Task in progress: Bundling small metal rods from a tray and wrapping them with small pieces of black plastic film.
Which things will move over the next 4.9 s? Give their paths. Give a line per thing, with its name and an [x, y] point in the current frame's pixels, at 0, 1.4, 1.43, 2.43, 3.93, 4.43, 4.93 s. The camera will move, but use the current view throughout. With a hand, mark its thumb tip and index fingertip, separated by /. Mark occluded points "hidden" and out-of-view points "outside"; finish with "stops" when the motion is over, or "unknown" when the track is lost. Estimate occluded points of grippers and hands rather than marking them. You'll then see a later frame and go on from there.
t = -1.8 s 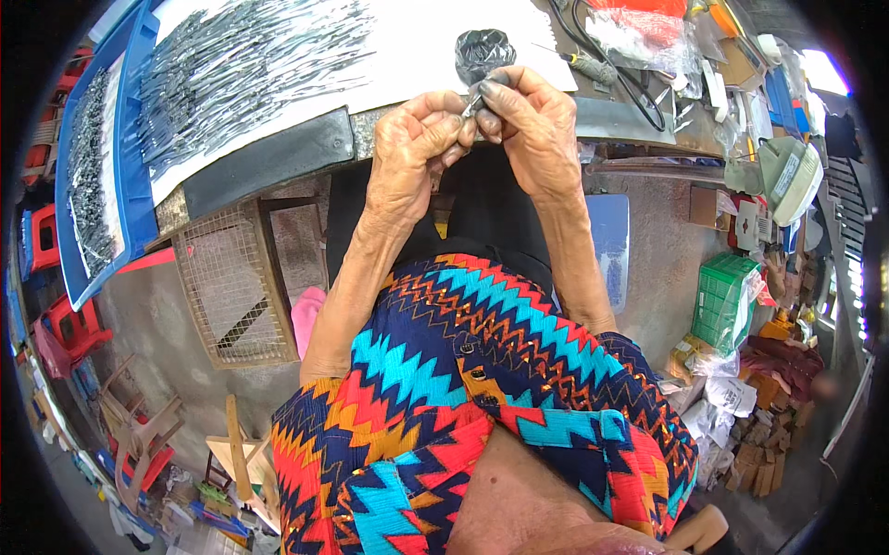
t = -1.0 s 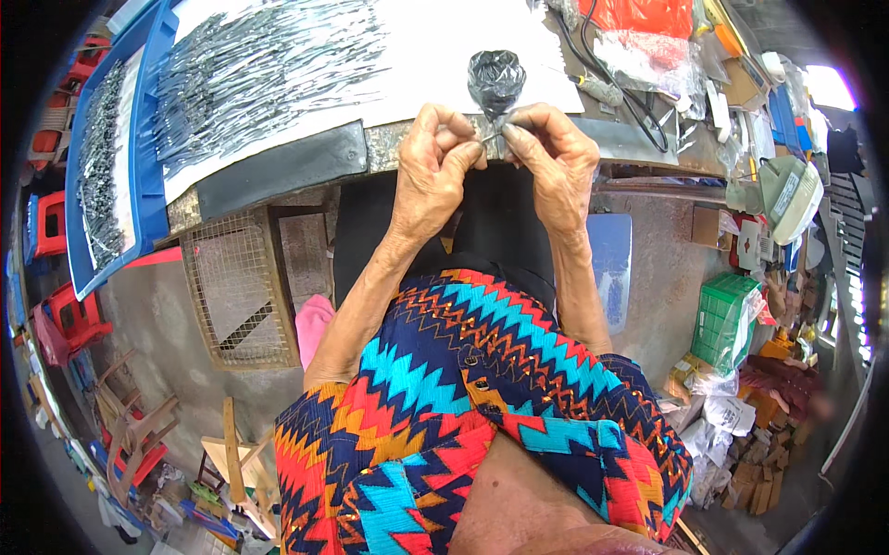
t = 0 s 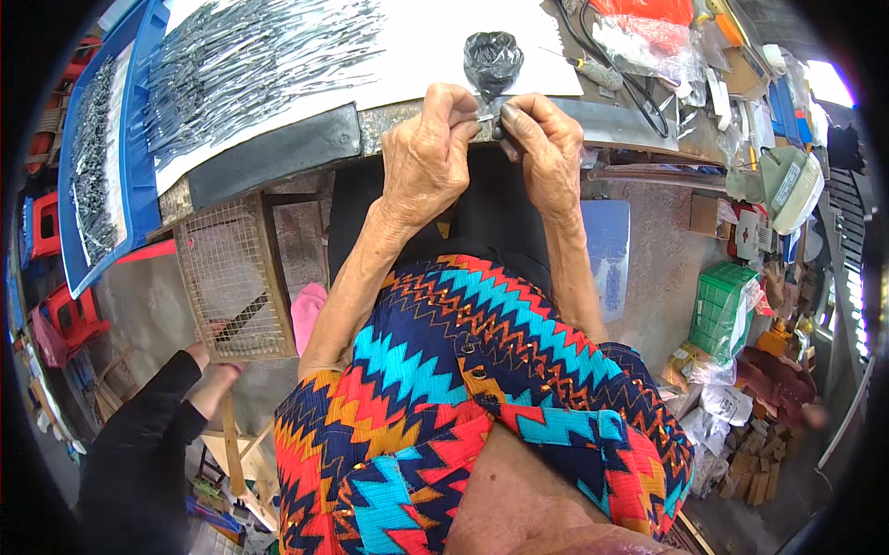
left hand: [466, 120]/[463, 101] [365, 17]/outside [389, 21]/outside [673, 475]/[704, 442] [83, 227]/[86, 226] [90, 225]/[90, 224] [92, 220]/[92, 217]
right hand: [508, 109]/[501, 120] [502, 144]/[500, 152] [501, 143]/[500, 152] [500, 143]/[497, 150] [585, 93]/[578, 89] stops

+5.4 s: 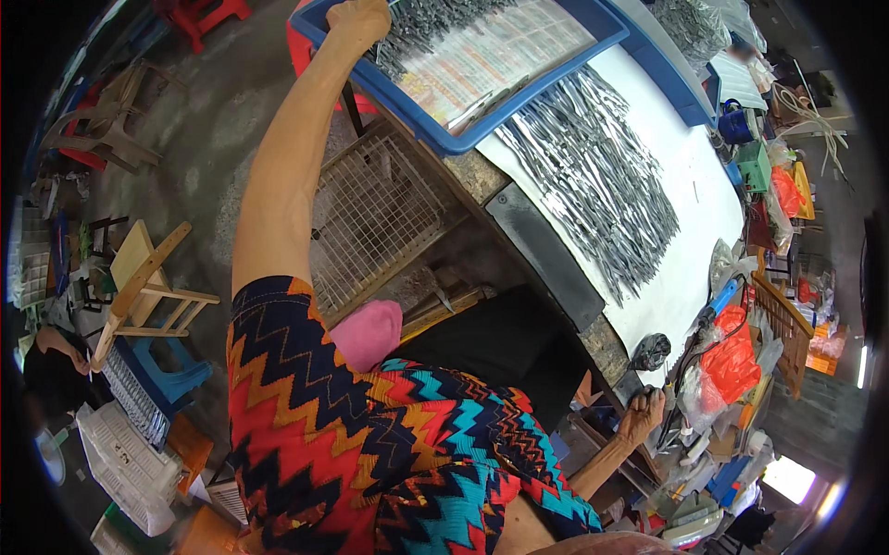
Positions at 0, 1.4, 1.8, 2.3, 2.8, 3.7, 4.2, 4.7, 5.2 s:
small bundle of metal rods: hidden [513, 95] [509, 96] [507, 92] [498, 50] [653, 245] [671, 261] [681, 306] [642, 329]
left hand: [380, 22]/[374, 22] [481, 107]/[483, 101] [487, 109]/[482, 102] [479, 103]/[474, 101] [506, 60]/[506, 65] [664, 245]/[673, 245] [677, 271]/[686, 273] [680, 322]/[662, 328] [634, 342]/[627, 333]

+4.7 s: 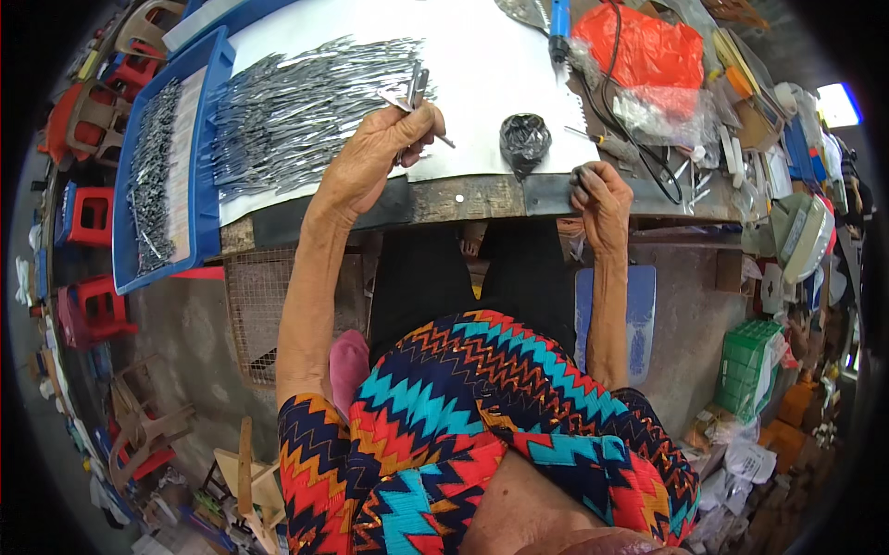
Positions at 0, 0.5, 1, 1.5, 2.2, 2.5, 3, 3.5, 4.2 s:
small bundle of metal rods: [414, 100] [456, 149] [466, 172] [463, 149] [481, 155] [486, 147] [482, 157] [486, 151] [507, 156]
left hand: [429, 111]/[441, 133] [460, 169]/[453, 168] [447, 147]/[466, 149] [449, 157]/[469, 148] [474, 171]/[494, 157] [501, 168]/[497, 164] [493, 164]/[499, 159] [494, 159]/[476, 132] [513, 175]/[508, 171]
right hand: [586, 172]/[582, 170] [564, 164]/[560, 165] [557, 153]/[556, 154] [526, 139]/[522, 130] [530, 142]/[532, 136] [532, 136]/[543, 133] [534, 122]/[534, 130] [537, 124]/[530, 124] [554, 126]/[543, 125]

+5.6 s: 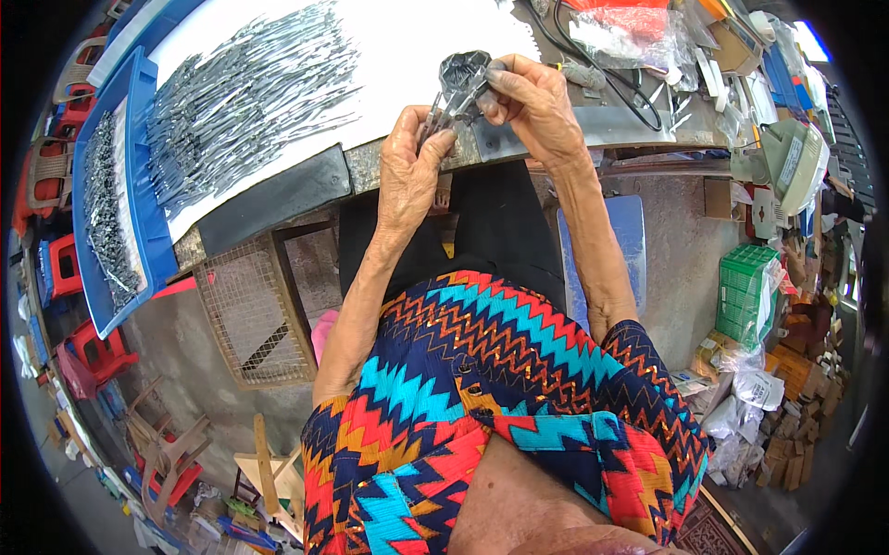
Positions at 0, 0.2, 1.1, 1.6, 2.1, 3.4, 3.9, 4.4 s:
small bundle of metal rods: [447, 112] [448, 112] [452, 133] [415, 132] [402, 130] [439, 95] [458, 106] [464, 119]
left hand: [455, 130]/[450, 123] [454, 131]/[449, 123] [447, 149]/[443, 139] [424, 142]/[424, 142] [404, 138]/[413, 141] [435, 83]/[445, 86] [453, 107]/[464, 114] [452, 113]/[478, 130]
right hand: [495, 75]/[484, 78] [494, 76]/[483, 79] [488, 111]/[483, 113] [474, 74]/[467, 67] [477, 74]/[472, 71] [483, 105]/[482, 101] [498, 55]/[488, 55] [498, 55]/[485, 54]

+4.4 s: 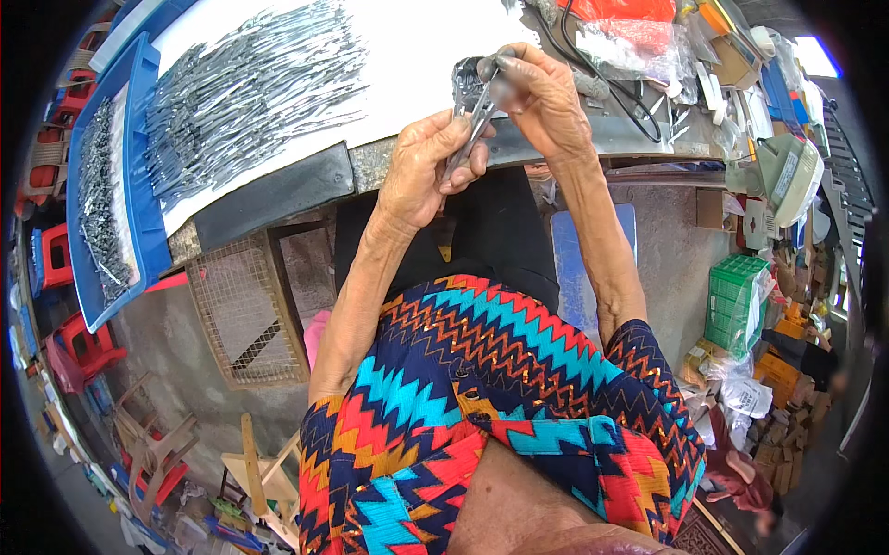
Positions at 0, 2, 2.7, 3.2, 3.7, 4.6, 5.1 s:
small bundle of metal rods: [474, 122] [423, 137] [466, 126] [470, 136] [479, 143] [486, 154] [485, 166]
left hand: [463, 116]/[487, 134] [419, 131]/[439, 140] [459, 115]/[481, 127] [462, 121]/[488, 138] [466, 139]/[492, 158] [471, 151]/[496, 173] [478, 159]/[498, 180]
right hand: [511, 61]/[498, 60] [494, 75]/[492, 68] [483, 105]/[479, 95] [482, 112]/[471, 105] [498, 80]/[485, 72] [493, 97]/[484, 85] [503, 113]/[491, 105]

